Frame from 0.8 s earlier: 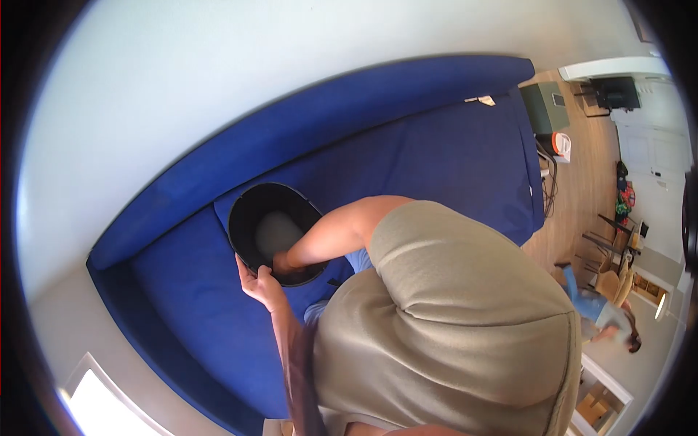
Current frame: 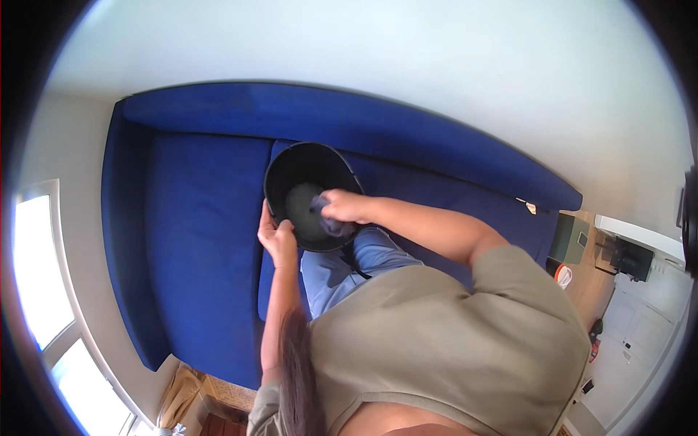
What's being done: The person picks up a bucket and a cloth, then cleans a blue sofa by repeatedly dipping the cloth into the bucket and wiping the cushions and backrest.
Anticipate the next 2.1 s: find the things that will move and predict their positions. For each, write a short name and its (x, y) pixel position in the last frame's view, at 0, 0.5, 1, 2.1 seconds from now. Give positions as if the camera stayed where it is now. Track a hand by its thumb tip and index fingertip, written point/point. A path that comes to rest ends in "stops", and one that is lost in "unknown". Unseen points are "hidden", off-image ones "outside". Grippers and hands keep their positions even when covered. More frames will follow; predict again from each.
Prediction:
black plastic bucket: (313, 197) (211, 191) (187, 193) (357, 191)
dark gray cloth: (330, 216) (386, 116) (261, 91) (558, 175)
left hand: (287, 223)/(271, 196) (196, 226)/(184, 206) (172, 221)/(161, 208) (331, 221)/(318, 198)
right hand: (325, 214)/(314, 210) (370, 131)/(379, 103) (253, 110)/(260, 86) (553, 176)/(558, 175)

